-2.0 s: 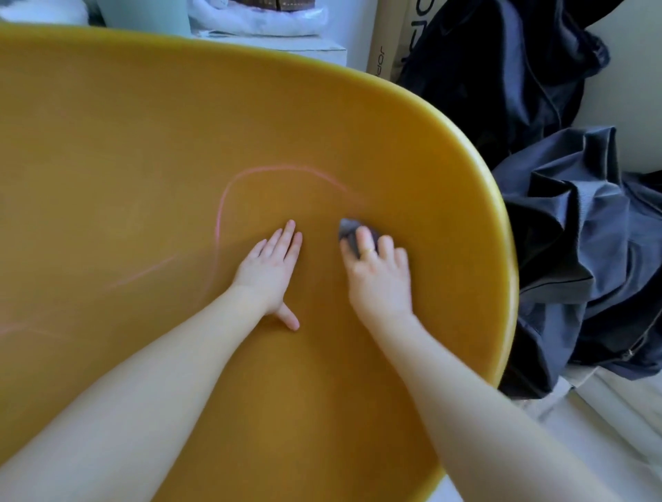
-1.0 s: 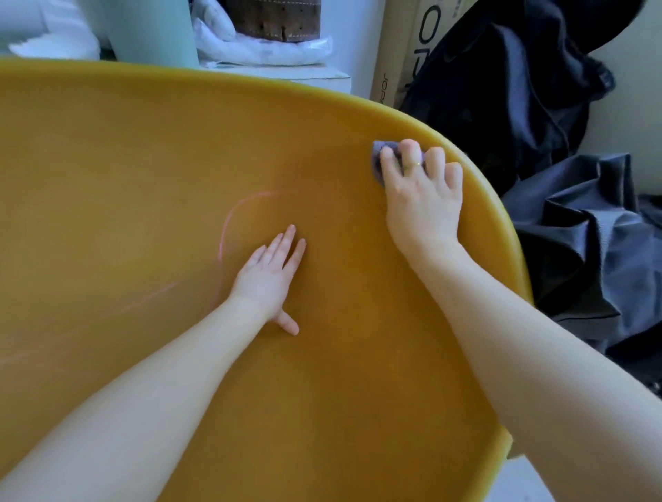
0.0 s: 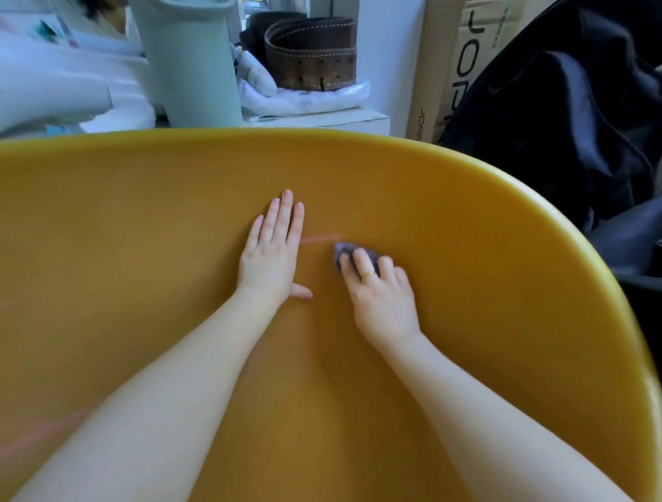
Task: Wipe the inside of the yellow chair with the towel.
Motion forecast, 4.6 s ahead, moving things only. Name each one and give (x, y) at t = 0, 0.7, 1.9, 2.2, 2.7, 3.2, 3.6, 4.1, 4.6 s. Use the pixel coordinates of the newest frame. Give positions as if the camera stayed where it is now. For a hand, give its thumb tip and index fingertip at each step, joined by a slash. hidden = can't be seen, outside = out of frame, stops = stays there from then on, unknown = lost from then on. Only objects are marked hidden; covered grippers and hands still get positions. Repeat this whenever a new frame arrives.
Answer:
small gray-purple towel: (356, 258) (331, 236) (324, 244) (339, 263) (291, 386) (294, 314) (291, 177) (244, 260) (235, 272)
left hand: (314, 291)/(296, 198) (312, 289)/(283, 200) (302, 303)/(271, 214) (293, 306)/(272, 215) (273, 383)/(232, 301) (258, 404)/(223, 301) (188, 332)/(191, 243) (198, 288)/(179, 198) (190, 315)/(161, 218)
right hand: (363, 282)/(351, 256) (343, 258)/(328, 235) (330, 268)/(317, 244) (358, 279)/(341, 263) (311, 412)/(285, 398) (310, 335)/(289, 312) (308, 195)/(288, 175) (261, 271)/(238, 261) (246, 281)/(218, 270)

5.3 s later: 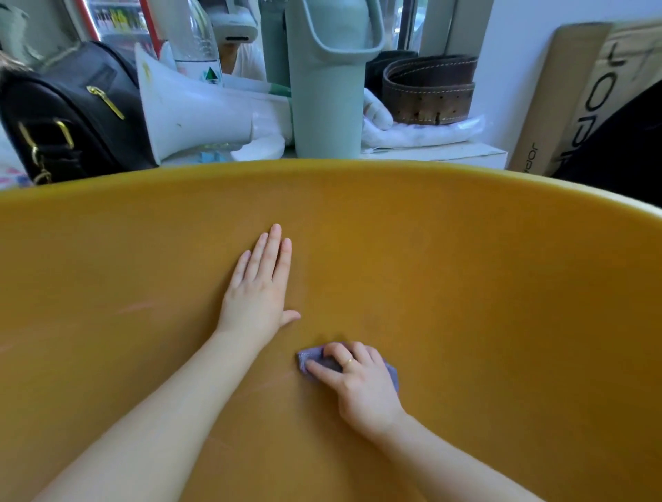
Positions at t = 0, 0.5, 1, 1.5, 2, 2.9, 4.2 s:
small gray-purple towel: (329, 363) (326, 302) (355, 261) (373, 330) (320, 390) (265, 405) (263, 341)
left hand: (303, 314)/(286, 231) (273, 364)/(260, 256) (283, 343)/(263, 255) (276, 446)/(257, 331) outside/(230, 367) outside/(224, 368) outside/(178, 364)
right hand: (336, 380)/(308, 366) (334, 310)/(308, 299) (368, 281)/(344, 262) (393, 342)/(364, 329) (338, 402)/(312, 391) (278, 424)/(262, 402) (273, 372)/(249, 339)

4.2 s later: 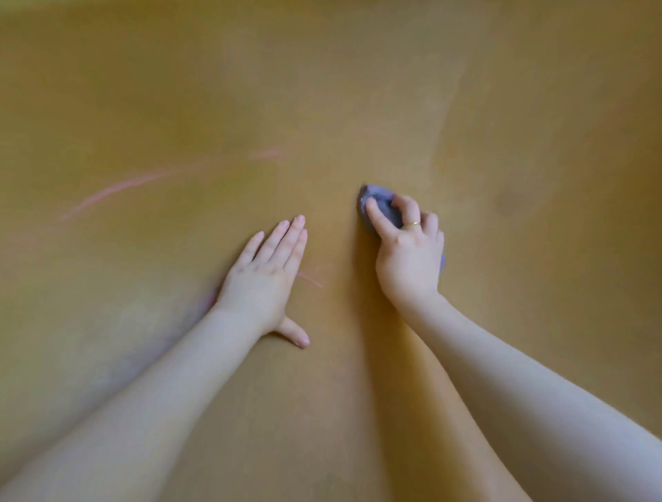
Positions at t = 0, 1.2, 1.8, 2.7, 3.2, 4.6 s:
small gray-purple towel: (385, 209) (465, 18) (332, 65) (494, 165) (373, 187) (250, 315)
left hand: (314, 340)/(303, 220) (273, 217)/(259, 73) (265, 232)/(259, 86) (256, 281)/(247, 168) (252, 304)/(234, 190) (168, 282)/(115, 164)
right hand: (395, 240)/(369, 206) (465, 65)/(456, 3) (353, 91)/(317, 50) (513, 195)/(480, 163) (398, 207)/(363, 186) (275, 310)/(237, 309)

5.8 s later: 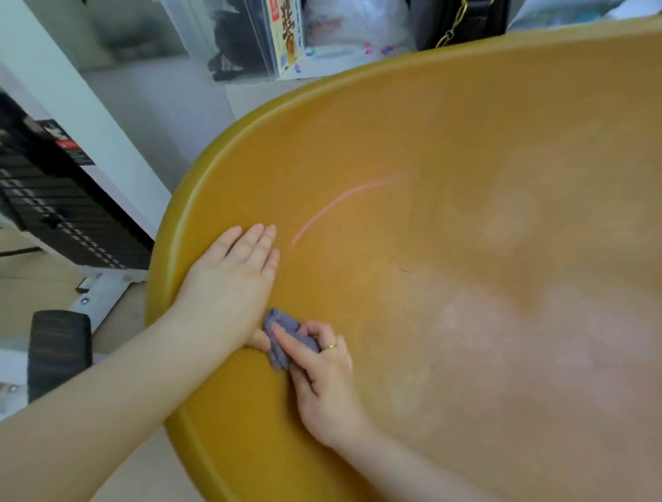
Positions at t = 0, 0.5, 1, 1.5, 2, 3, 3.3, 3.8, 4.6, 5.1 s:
small gray-purple towel: (289, 337) (247, 300) (315, 177) (278, 166) (302, 166) (386, 138) (310, 226) (418, 119) (369, 277) (402, 126)
left hand: (283, 337)/(285, 231) (205, 243)/(183, 170) (201, 236)/(162, 159) (245, 164)/(239, 93) (236, 156)/(232, 86) (274, 205)/(263, 111) (276, 215)/(265, 113) (326, 281)/(299, 176) (350, 297)/(332, 197) (331, 287)/(311, 186)
right hand: (284, 362)/(264, 320) (256, 317)/(223, 279) (319, 205)/(312, 161) (279, 193)/(267, 149) (307, 191)/(289, 155) (392, 167)/(373, 133) (318, 251)/(295, 217) (428, 151)/(406, 120) (382, 299)/(357, 270) (414, 159)/(403, 118)

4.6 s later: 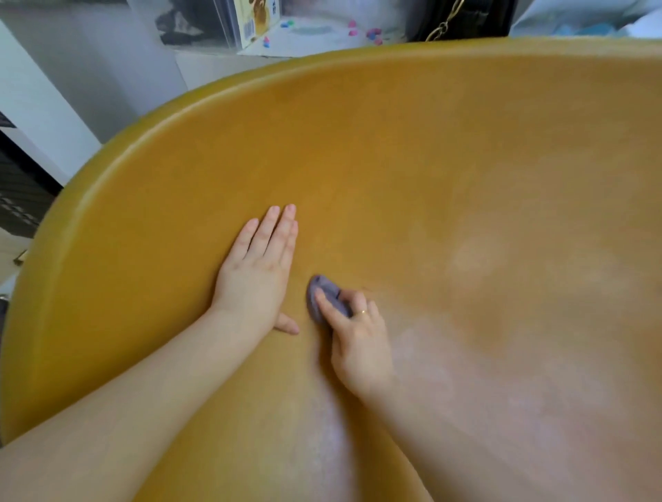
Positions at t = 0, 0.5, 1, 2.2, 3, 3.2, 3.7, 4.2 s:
small gray-purple towel: (328, 298) (380, 131) (400, 132) (382, 412) (404, 446) (547, 414) outside hidden
left hand: (302, 321)/(291, 207) (282, 310)/(265, 194) (289, 294)/(293, 193) (346, 368)/(355, 281) (374, 469)/(382, 363) (375, 408)/(392, 350) outside/(298, 447) unknown
right hand: (338, 324)/(316, 289) (390, 173)/(382, 122) (414, 166)/(397, 117) (396, 431)/(367, 401) (419, 481)/(390, 434) (564, 444)/(540, 391) outside unknown

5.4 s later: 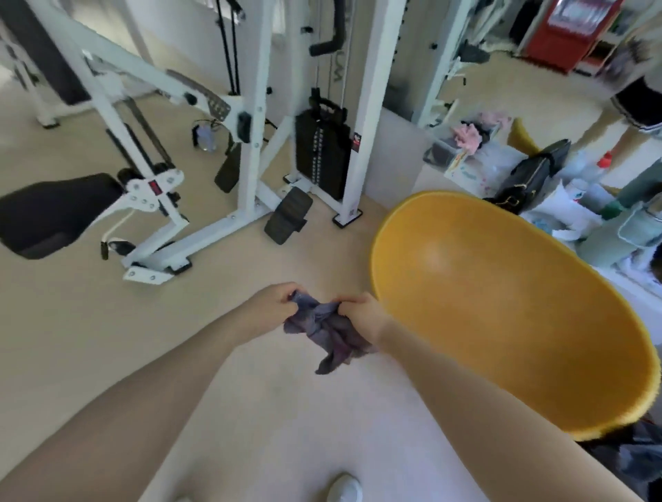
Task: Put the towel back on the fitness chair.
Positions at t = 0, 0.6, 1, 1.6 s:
small gray-purple towel: (327, 329) outside outside outside
left hand: (287, 308)/(310, 305) outside outside outside
right hand: (343, 310)/(326, 316) outside outside (1, 201)/(16, 194)

